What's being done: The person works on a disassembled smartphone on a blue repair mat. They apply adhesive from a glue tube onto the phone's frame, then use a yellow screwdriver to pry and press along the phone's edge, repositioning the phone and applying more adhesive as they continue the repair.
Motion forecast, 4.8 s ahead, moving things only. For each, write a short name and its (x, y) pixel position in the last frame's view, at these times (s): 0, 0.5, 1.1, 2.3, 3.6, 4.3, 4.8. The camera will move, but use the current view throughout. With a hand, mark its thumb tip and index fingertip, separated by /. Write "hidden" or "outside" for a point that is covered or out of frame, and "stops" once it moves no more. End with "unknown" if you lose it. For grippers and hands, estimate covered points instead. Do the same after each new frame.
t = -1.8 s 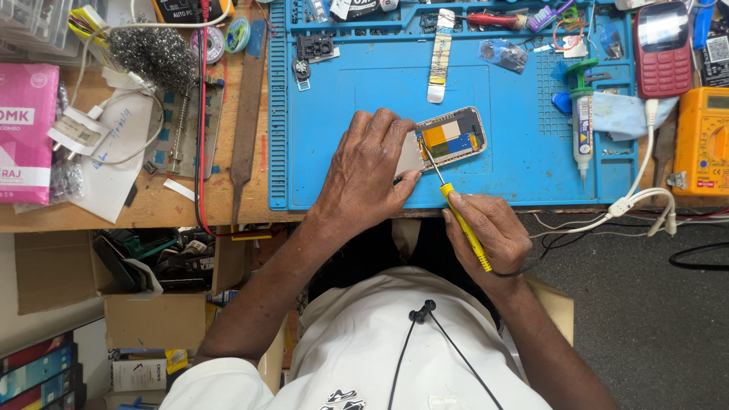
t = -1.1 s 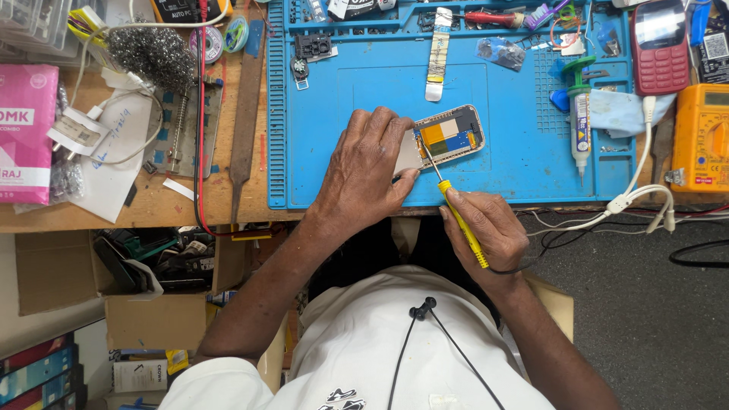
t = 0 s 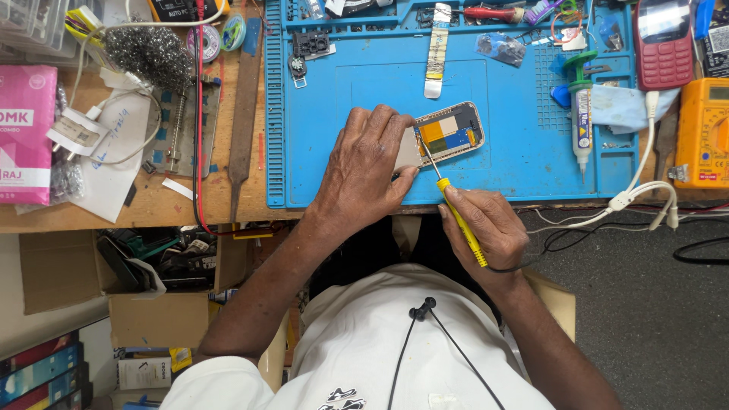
left hand: (412, 170)/(409, 122) (412, 171)/(408, 123) (411, 170)/(410, 122) (416, 170)/(414, 130) (413, 131)/(407, 134) stops

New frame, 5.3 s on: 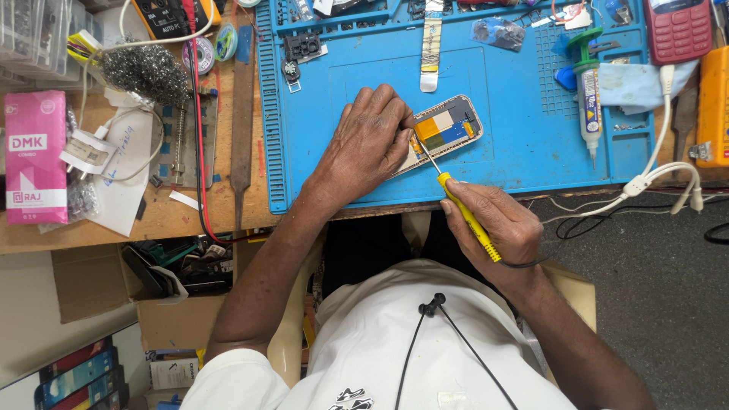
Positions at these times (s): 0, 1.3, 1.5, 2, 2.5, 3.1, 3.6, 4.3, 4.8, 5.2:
left hand: (406, 131)/(405, 129) (407, 130)/(405, 127) (410, 138)/(404, 120) (405, 174)/(392, 126) (404, 173)/(390, 124) (403, 172)/(389, 124) (403, 173)/(391, 123) stops

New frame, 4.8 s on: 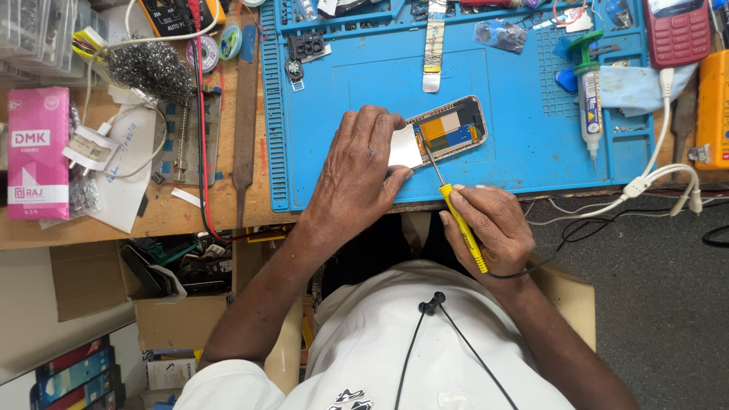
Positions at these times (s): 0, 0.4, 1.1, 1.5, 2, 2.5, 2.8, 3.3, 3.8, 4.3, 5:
yellow-handled soldering iron (screwdriver-like tool): (456, 210) (457, 207) (457, 206) (526, 201) (634, 104) (530, 151) (602, 119) (588, 118) stops
adhesive syringe with green plunger: (589, 95) (589, 95) (589, 95) (589, 95) (589, 95) (451, 156) (349, 117) (381, 116) (387, 114) stops
left hand: (405, 172)/(400, 122) (406, 172)/(399, 123) (406, 172)/(396, 123) (407, 172)/(397, 125) (418, 159)/(415, 114) (440, 181)/(378, 86) (347, 140)/(274, 94) (378, 127)/(343, 89) (387, 125)/(357, 91) stops
right hand: (445, 212)/(450, 194) (446, 209)/(451, 193) (447, 207)/(453, 191) (506, 205)/(525, 183) (586, 131)/(633, 74) (475, 199)/(515, 142) (517, 142)/(588, 93) (532, 132)/(578, 100) stops

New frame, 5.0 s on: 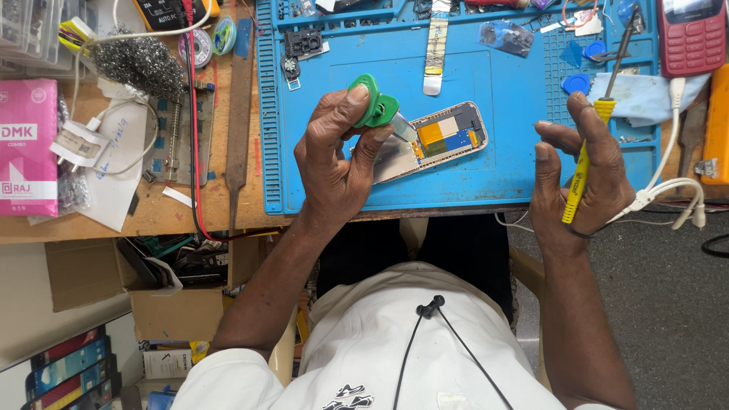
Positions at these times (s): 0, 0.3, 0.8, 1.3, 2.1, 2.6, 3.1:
adhesive syringe with green plunger: (390, 115) (390, 115) (392, 117) (403, 100) (393, 76) (387, 67) (371, 47)
left hand: (389, 133)/(362, 98) (388, 133)/(361, 97) (391, 132)/(366, 101) (409, 113)/(390, 71) (399, 77)/(372, 31) (387, 58)/(360, 19) (357, 29)/outside
right hand: (535, 143)/(584, 114) (535, 143)/(583, 112) (534, 142)/(580, 114) (537, 141)/(584, 107) (540, 138)/(588, 103) (542, 137)/(589, 103) (543, 134)/(596, 104)

